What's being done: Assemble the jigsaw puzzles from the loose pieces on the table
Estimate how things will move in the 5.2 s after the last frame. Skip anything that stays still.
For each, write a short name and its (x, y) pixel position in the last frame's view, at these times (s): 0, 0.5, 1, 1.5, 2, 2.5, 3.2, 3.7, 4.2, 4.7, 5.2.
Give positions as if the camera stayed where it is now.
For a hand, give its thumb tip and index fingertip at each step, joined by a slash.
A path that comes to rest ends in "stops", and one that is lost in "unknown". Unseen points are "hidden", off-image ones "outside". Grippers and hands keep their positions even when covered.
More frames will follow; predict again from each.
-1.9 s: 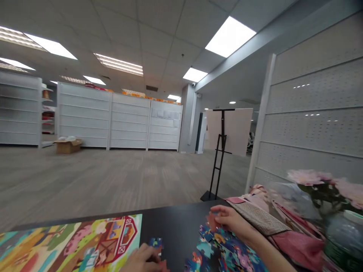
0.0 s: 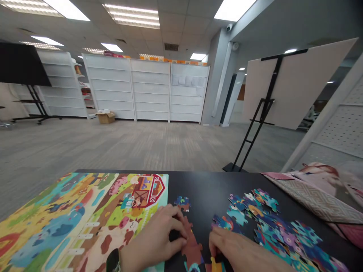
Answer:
orange and teal puzzle piece: (216, 265) (207, 258) (208, 257) (208, 256) (209, 264) (209, 264) (209, 264) (209, 264) (209, 264) (209, 264) hidden
brown puzzle piece with teal corner: (193, 255) (190, 271) (192, 268) (193, 270) (192, 266) (192, 266) (192, 266) (192, 266) (192, 266) (192, 266) hidden
reddish-brown puzzle piece: (187, 228) (186, 238) (187, 239) hidden hidden hidden (187, 236) stops
dark blue puzzle piece with green spots: (182, 202) (182, 202) (182, 202) (182, 202) (182, 202) (182, 202) (184, 208) (186, 219) stops
blue puzzle piece with red figure: (227, 230) (227, 230) (227, 230) (227, 230) (227, 230) (220, 223) (228, 229) stops
left hand: (183, 243)/(189, 245) (184, 267)/(187, 253) (181, 261)/(201, 257) (180, 259)/(207, 265) (190, 271)/(202, 265) (191, 259)/(195, 258) (181, 216)/(186, 207) (178, 222)/(187, 226) stops
right hand: outside/(213, 263) outside/(204, 256) (213, 267)/(205, 252) (211, 271)/(204, 253) (236, 206)/(221, 202) (222, 238)/(215, 218) (221, 203)/(216, 200) (217, 211)/(209, 208) (214, 237)/(190, 227) (212, 247)/(188, 238) (213, 232)/(202, 223)

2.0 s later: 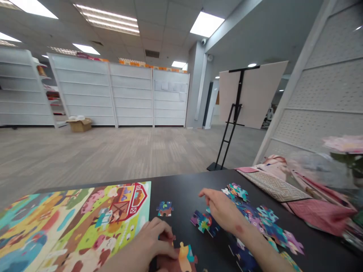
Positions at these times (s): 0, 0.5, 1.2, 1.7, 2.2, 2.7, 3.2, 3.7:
dark blue puzzle piece with green spots: (165, 209) (165, 209) (165, 212) (167, 222) (168, 220) stops
left hand: outside/(182, 264) (171, 260)/(175, 259) (163, 220)/(167, 210) (159, 227)/(168, 229) stops
right hand: (212, 201)/(200, 199) (201, 233)/(194, 216) (200, 200)/(196, 199) (196, 209)/(189, 207) (193, 234)/(170, 229) (191, 244)/(169, 241) (193, 230)/(183, 223) (215, 200)/(207, 200)

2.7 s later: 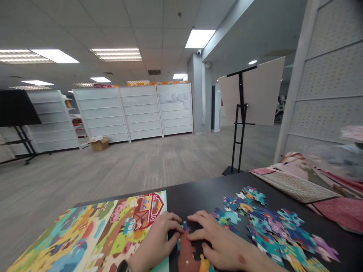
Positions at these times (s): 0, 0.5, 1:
right hand: (209, 249)/(187, 247) (209, 236)/(199, 230) (228, 205)/(221, 206)

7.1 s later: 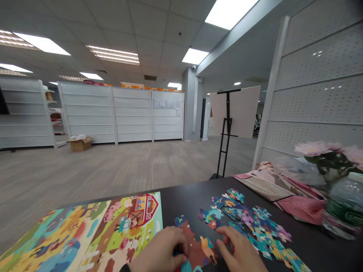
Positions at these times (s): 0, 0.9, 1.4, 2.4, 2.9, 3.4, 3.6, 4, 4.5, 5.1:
blue puzzle piece with red figure: (212, 221) (175, 224) (172, 241) (172, 243) (171, 245) (172, 244) stops
purple and orange puzzle piece: hidden hidden hidden (226, 197) (207, 209) (211, 213) stops
left hand: (182, 262)/(187, 258) (174, 236)/(177, 217) (171, 242)/(175, 235) (183, 260)/(180, 247) (185, 258)/(180, 249) (174, 259)/(179, 249) (176, 256)/(182, 249) (176, 259)/(181, 249) (176, 259)/(181, 248) (178, 262)/(180, 241)
right hand: (219, 241)/(214, 235) (186, 212)/(187, 219) (192, 216)/(189, 221) (228, 198)/(222, 192) (209, 211)/(204, 205) (238, 194)/(230, 190) (230, 197)/(230, 193) (233, 193)/(230, 193) (233, 204)/(226, 195) unknown

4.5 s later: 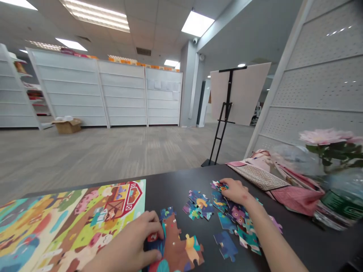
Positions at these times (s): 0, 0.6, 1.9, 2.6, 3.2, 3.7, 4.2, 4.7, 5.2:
left hand: (154, 258)/(161, 245) (157, 261)/(161, 237) outside/(182, 241) unknown

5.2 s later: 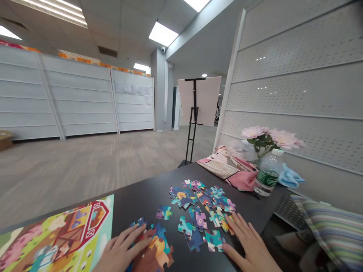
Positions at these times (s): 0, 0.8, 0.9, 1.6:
yellow and green puzzle piece: (228, 224) (227, 241) (228, 241) hidden
right hand: (225, 246)/(225, 217) (232, 248)/(226, 229) (231, 247)/(224, 228) unknown

